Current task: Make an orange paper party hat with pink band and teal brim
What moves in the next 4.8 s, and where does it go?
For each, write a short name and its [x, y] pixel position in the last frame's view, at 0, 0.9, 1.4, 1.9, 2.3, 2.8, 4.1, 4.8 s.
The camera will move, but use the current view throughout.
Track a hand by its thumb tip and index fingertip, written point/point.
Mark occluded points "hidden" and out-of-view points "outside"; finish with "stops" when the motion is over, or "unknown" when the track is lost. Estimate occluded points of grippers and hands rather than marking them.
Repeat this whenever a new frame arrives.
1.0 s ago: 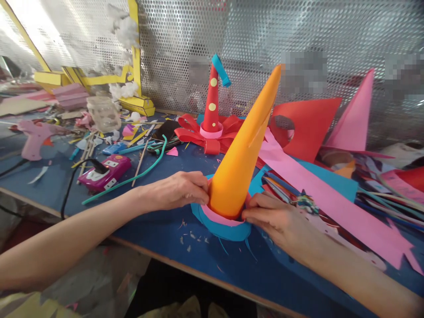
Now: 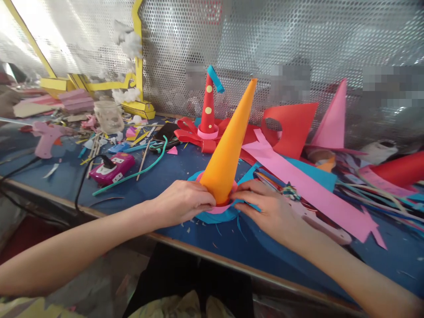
orange paper party hat with pink band and teal brim: [223, 165] [224, 165] [210, 97] [201, 94] [188, 98] [182, 91] [208, 77] [227, 89]
left hand: [211, 208]/[214, 210] [208, 206]/[215, 203] [231, 120]/[222, 99] [221, 117]/[213, 94] [203, 118]/[198, 98] [198, 109]/[193, 89] [227, 94]/[221, 74] [248, 120]/[243, 84]
right hand: [237, 202]/[229, 200] [259, 221]/[248, 212] [200, 252]/[209, 208] [194, 198]/[200, 177] [200, 190]/[193, 173] [201, 173]/[206, 162] [76, 262]/[106, 211] [162, 242]/[173, 201]

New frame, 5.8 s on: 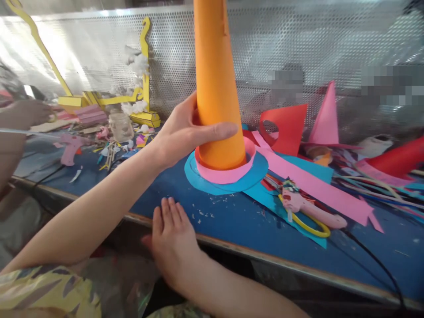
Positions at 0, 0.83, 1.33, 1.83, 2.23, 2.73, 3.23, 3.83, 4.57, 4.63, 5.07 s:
orange paper party hat with pink band and teal brim: [218, 113] [219, 157] [220, 156] [218, 156] [202, 163] [216, 161] [215, 164] [203, 143] [234, 149] [236, 148] [232, 151]
left hand: [238, 131]/[235, 105] [227, 169]/[225, 156] [226, 172]/[221, 155] [211, 177]/[213, 151] [199, 180]/[211, 167] [215, 175]/[219, 150] [219, 172]/[218, 157] [205, 157]/[205, 136] [195, 144]/[191, 137] [193, 153]/[196, 154] [208, 164]/[217, 163]
right hand: [134, 249]/[143, 221] [239, 178]/[232, 177] [232, 179]/[230, 188] [235, 169]/[226, 160] [241, 179]/[227, 172] [232, 189]/[226, 193] [220, 196]/[217, 202] [261, 174]/[261, 182] [253, 172]/[244, 168] [253, 171]/[244, 167] [250, 170]/[240, 165]

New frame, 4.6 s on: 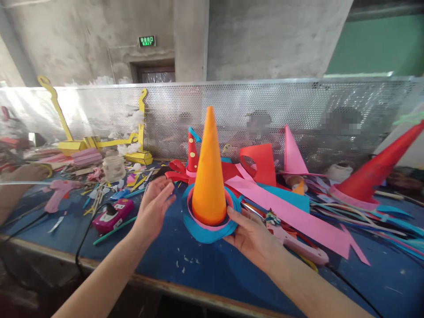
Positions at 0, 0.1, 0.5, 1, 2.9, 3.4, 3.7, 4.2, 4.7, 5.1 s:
orange paper party hat with pink band and teal brim: [209, 187] [211, 187] [210, 188] [200, 184] [197, 188] [194, 189] stops
pale pink glue gun with patterned tip: [288, 238] [288, 238] [288, 238] [288, 238] [335, 221] [330, 220] [332, 218] [334, 226] [333, 231] [347, 238]
yellow-handled scissors: [303, 259] [303, 259] [303, 259] [303, 259] [303, 259] [303, 259] [292, 252] [278, 256] [268, 256] [262, 247]
red-handled scissors: [255, 216] [255, 216] [255, 216] [255, 216] [255, 216] [255, 216] [255, 216] [298, 241] [284, 246] [277, 245]
long pink paper strip: [288, 212] [288, 212] [288, 212] [288, 212] [288, 212] [288, 212] [288, 212] [288, 212] [279, 206] [280, 204]
left hand: [176, 185]/[173, 178] [176, 192]/[179, 192] [190, 202]/[199, 199] [188, 200]/[192, 196] [204, 196]/[189, 178] [212, 204]/[209, 190] [301, 263]/[314, 252] [290, 284]/[296, 263] [276, 289]/[287, 266] [259, 276]/[267, 272]
right hand: [226, 208]/[221, 204] [226, 207]/[221, 203] [223, 206]/[218, 201] [226, 204]/[224, 207] [343, 231]/[331, 217] [341, 229]/[327, 218] [342, 224]/[327, 213] [349, 237]/[331, 223] [324, 221]/[310, 215] [261, 211]/[254, 211]

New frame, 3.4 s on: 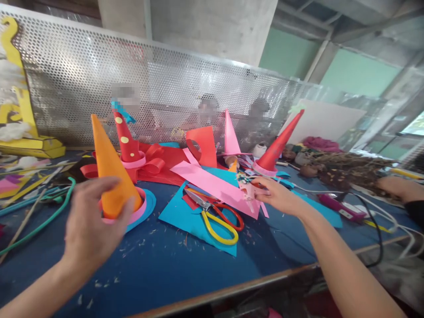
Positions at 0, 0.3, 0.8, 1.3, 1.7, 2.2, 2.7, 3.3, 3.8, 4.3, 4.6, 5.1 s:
pale pink glue gun with patterned tip: [249, 189] [251, 188] [252, 193] [251, 198] [258, 200] stops
yellow-handled scissors: [212, 219] [219, 227] [209, 234] [200, 238] [194, 232] [192, 231] [193, 232] [201, 228] [200, 226] [196, 224] [196, 219] [196, 219]
red-handled scissors: [224, 212] [224, 212] [221, 220] [212, 226] [207, 225] [207, 225] [201, 222] [207, 214] [204, 215] [200, 212] [205, 217] [205, 217]
long pink paper strip: [217, 187] [217, 187] [217, 187] [215, 185] [215, 183] [215, 183] [215, 183] [215, 183] [215, 183] [215, 183] [212, 184] [203, 179]
left hand: [137, 200]/[133, 183] [225, 235]/[236, 221] [216, 256]/[223, 234] [203, 267]/[215, 241] [186, 265]/[195, 256] [172, 235]/[177, 230] [179, 242]/[182, 229] [180, 210]/[179, 200] [175, 210]/[178, 199] [162, 242]/[171, 238] [153, 266]/[167, 257] [117, 188]/[83, 158]
right hand: [255, 194]/[248, 187] [256, 190]/[248, 183] [260, 199]/[251, 190] [245, 191]/[237, 188] [201, 192]/[196, 192] [212, 193]/[206, 189] [196, 231]/[197, 219] [203, 219]/[201, 210] [204, 216]/[202, 209] [202, 218]/[202, 209] [241, 203]/[233, 201] [221, 202]/[217, 202]

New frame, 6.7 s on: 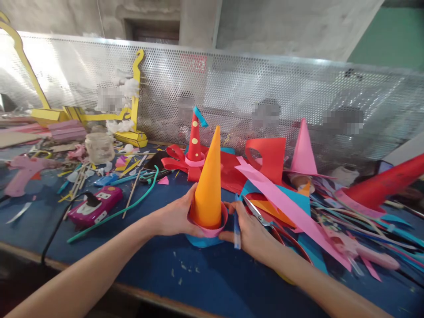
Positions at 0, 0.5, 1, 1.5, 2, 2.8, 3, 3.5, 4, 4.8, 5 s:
blue pen: [237, 227] [264, 227] [312, 259] [263, 234] [264, 257] [311, 254] [310, 250] [305, 263] [306, 263] [319, 254] [311, 252]
right hand: [222, 232]/[230, 217] [244, 226]/[247, 215] [288, 239]/[284, 224] [248, 228]/[240, 221] [245, 237]/[236, 226] [285, 227]/[281, 215] [280, 225]/[282, 215] [267, 235]/[268, 233] [269, 236]/[269, 231] [287, 226]/[284, 217] [278, 228]/[276, 216]

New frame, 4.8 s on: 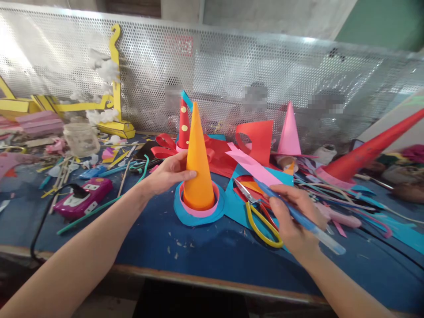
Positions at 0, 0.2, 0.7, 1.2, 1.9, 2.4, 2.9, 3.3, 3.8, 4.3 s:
blue pen: [298, 216] [292, 216] [269, 220] [256, 227] [239, 237] [235, 237] [235, 238] [239, 236] [244, 238] [246, 238]
left hand: [198, 175]/[205, 154] [202, 177]/[209, 157] [203, 170]/[210, 158] [204, 168]/[210, 159] [204, 162]/[201, 156] [203, 160]/[200, 155] stops
right hand: [272, 196]/[270, 189] [265, 199]/[263, 189] [236, 202]/[239, 194] [226, 203]/[228, 198] [214, 214]/[211, 212] [210, 212]/[207, 213] [209, 213]/[206, 215] [211, 209]/[210, 211] [213, 210]/[211, 212] [215, 213]/[213, 217]

